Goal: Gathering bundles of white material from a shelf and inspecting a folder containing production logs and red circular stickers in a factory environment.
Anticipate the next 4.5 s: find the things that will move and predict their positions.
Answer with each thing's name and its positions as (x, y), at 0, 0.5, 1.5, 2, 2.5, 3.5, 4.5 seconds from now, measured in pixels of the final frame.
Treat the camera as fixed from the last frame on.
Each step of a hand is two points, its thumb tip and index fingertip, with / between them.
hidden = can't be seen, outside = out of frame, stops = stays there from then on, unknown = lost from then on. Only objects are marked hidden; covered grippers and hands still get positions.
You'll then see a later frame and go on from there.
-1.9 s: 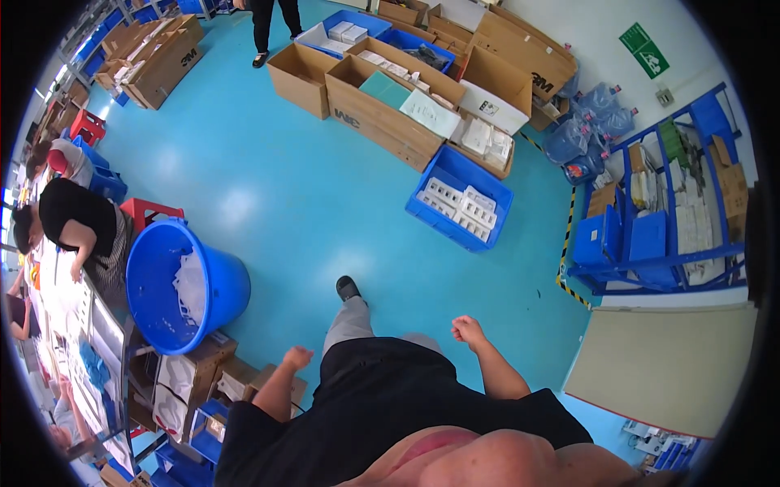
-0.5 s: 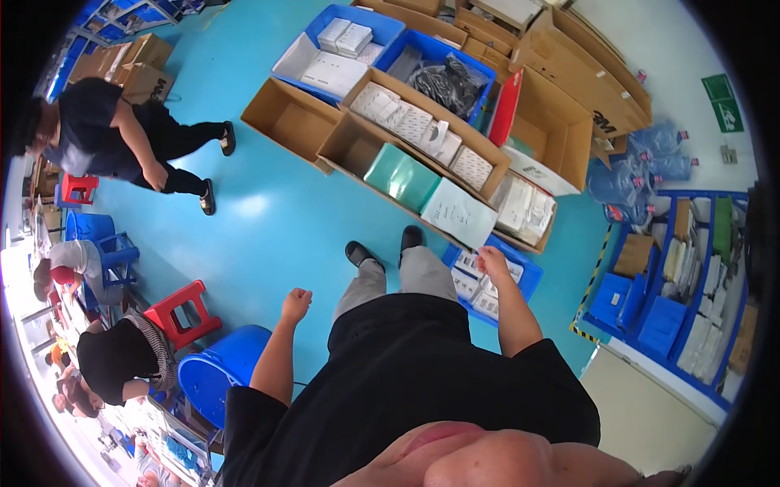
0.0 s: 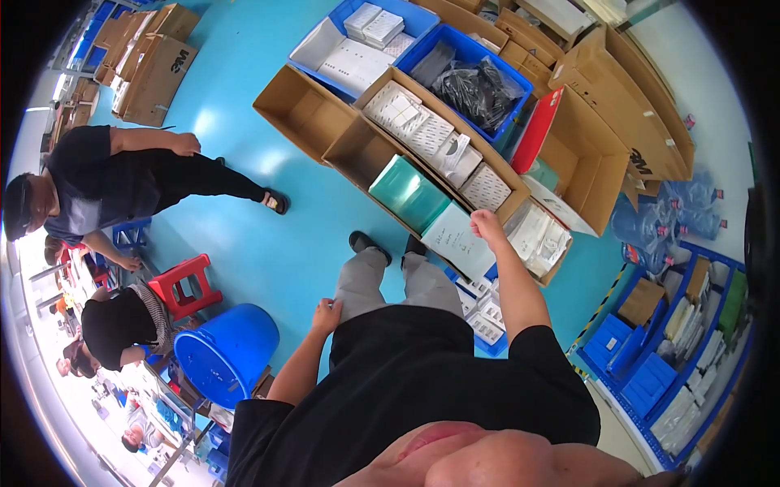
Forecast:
left hand: (339, 301)/(330, 301) (393, 288)/(367, 271) (379, 265)/(357, 248) (377, 262)/(355, 248) (377, 262)/(354, 247) (383, 266)/(360, 251) (383, 271)/(361, 257)
right hand: (473, 214)/(472, 216) (442, 158)/(446, 153) (409, 119)/(422, 104) (412, 119)/(425, 104) (408, 117)/(415, 109) (422, 110)/(425, 103) (402, 114)/(409, 104)

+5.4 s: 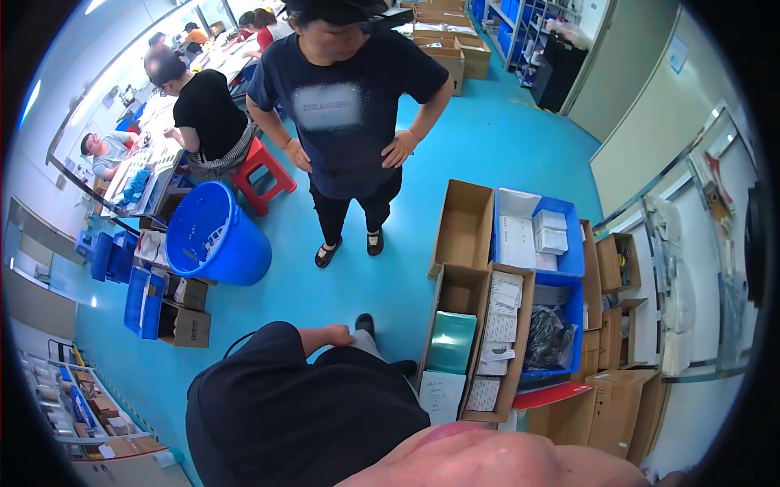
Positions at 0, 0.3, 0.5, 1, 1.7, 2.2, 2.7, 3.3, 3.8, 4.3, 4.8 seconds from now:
left hand: (355, 341)/(347, 340) (348, 349)/(340, 346) (344, 351)/(334, 349) (340, 342)/(334, 338) (333, 365)/(339, 356) (350, 364)/(353, 356) (343, 369)/(348, 361) (313, 373)/(321, 366) (300, 391)/(307, 384) (299, 393)/(306, 390) (301, 398)/(303, 397)
right hand: (423, 435)/(426, 436) (455, 407)/(456, 408) (447, 397)/(450, 395) (439, 405)/(441, 403) (444, 398)/(445, 396) (449, 391)/(449, 391) (449, 392)/(448, 391) (453, 392)/(452, 391) (455, 381)/(455, 381) (455, 386)/(454, 386) (453, 389)/(453, 388)

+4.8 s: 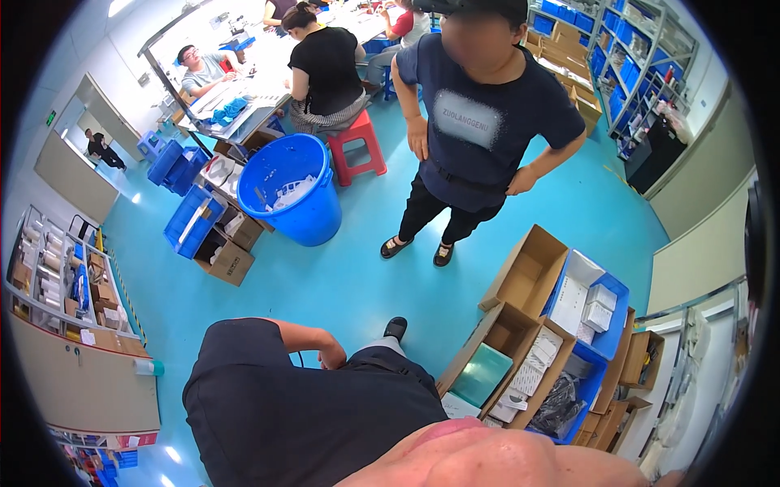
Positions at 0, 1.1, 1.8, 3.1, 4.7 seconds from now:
left hand: (333, 375)/(333, 374) (334, 383)/(344, 381) (311, 411)/(324, 407) (229, 423)/(234, 425) (131, 403)/(135, 406)
right hand: (466, 417)/(465, 416) (459, 425)/(458, 423) (480, 402)/(479, 400) (248, 339)/(253, 337) (134, 348)/(136, 347)

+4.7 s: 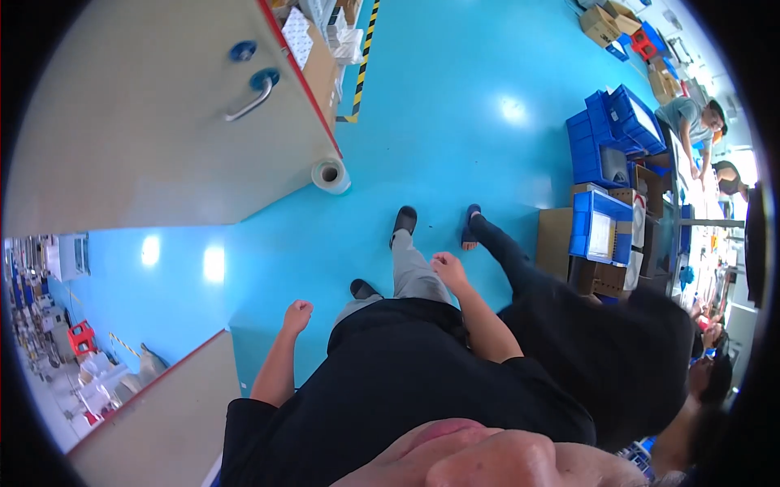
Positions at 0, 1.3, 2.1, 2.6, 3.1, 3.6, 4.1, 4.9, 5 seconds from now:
left hand: (310, 304)/(308, 306) (364, 96)/(358, 100) (362, 42)/(362, 43) (377, 46)/(372, 50) (380, 62)/(376, 65) (427, 66)/(420, 70) (439, 83)/(431, 85) (462, 126)/(452, 126) (500, 137)/(493, 135)
right hand: (433, 261)/(434, 258) (477, 153)/(477, 157) (469, 128)/(472, 134) (464, 137)/(469, 146) (464, 134)/(466, 142) (516, 161)/(515, 164) (526, 179)/(525, 181) (530, 236)/(528, 238) (524, 262)/(521, 264)

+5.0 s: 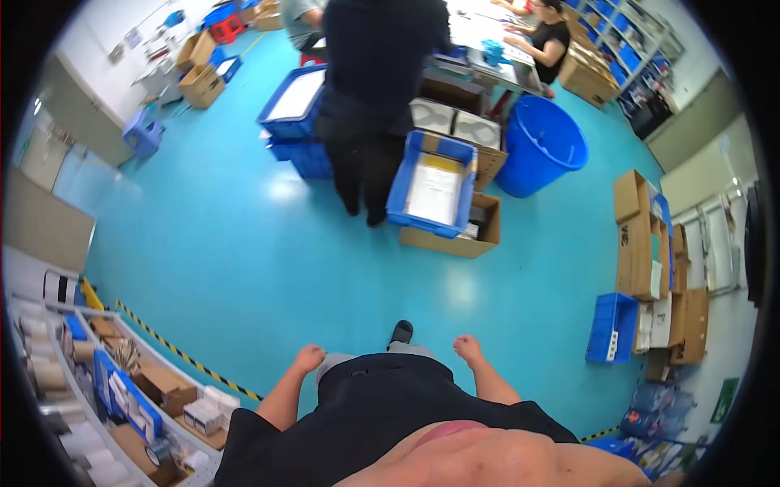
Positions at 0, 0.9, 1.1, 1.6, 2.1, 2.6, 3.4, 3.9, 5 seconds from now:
left hand: (322, 351)/(319, 350) (390, 245)/(387, 248) (408, 222)/(405, 225) (400, 233)/(395, 238) (442, 241)/(435, 245) (449, 255)/(442, 260) (500, 221)/(493, 228) (499, 218)/(493, 226) (510, 217)/(504, 225)
right hand: (454, 341)/(455, 339) (500, 302)/(500, 304) (503, 279)/(503, 281) (516, 269)/(517, 271) (546, 240)/(545, 241) (547, 218)/(546, 220) (516, 142)/(514, 144) (514, 144)/(511, 146) (480, 54)/(468, 65)

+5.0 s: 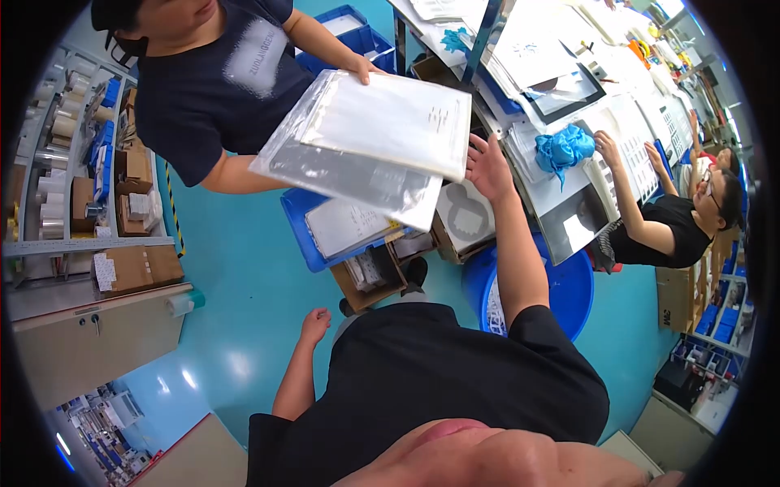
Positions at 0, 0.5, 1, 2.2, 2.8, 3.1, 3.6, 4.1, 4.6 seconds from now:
white folder with plastic-sleeved sample panels: (372, 136) (368, 194) (387, 223) (353, 341) (279, 350) (279, 356) (286, 373) (267, 403) (265, 413)
left hand: (329, 313)/(326, 311) (345, 284)/(349, 271) (359, 316)/(363, 274) (296, 350)/(310, 319) (255, 389)/(250, 364) (265, 389)/(259, 364) (269, 384)/(277, 359) (281, 388)/(292, 368) (289, 395)/(298, 374)
right hand: (491, 134)/(465, 135) (435, 212)/(433, 198) (464, 226)/(461, 210) (372, 294)/(354, 274) (408, 320)/(361, 317) (373, 362)/(361, 329) (321, 407)/(310, 383) (292, 475)/(257, 461) (291, 477)/(262, 465)

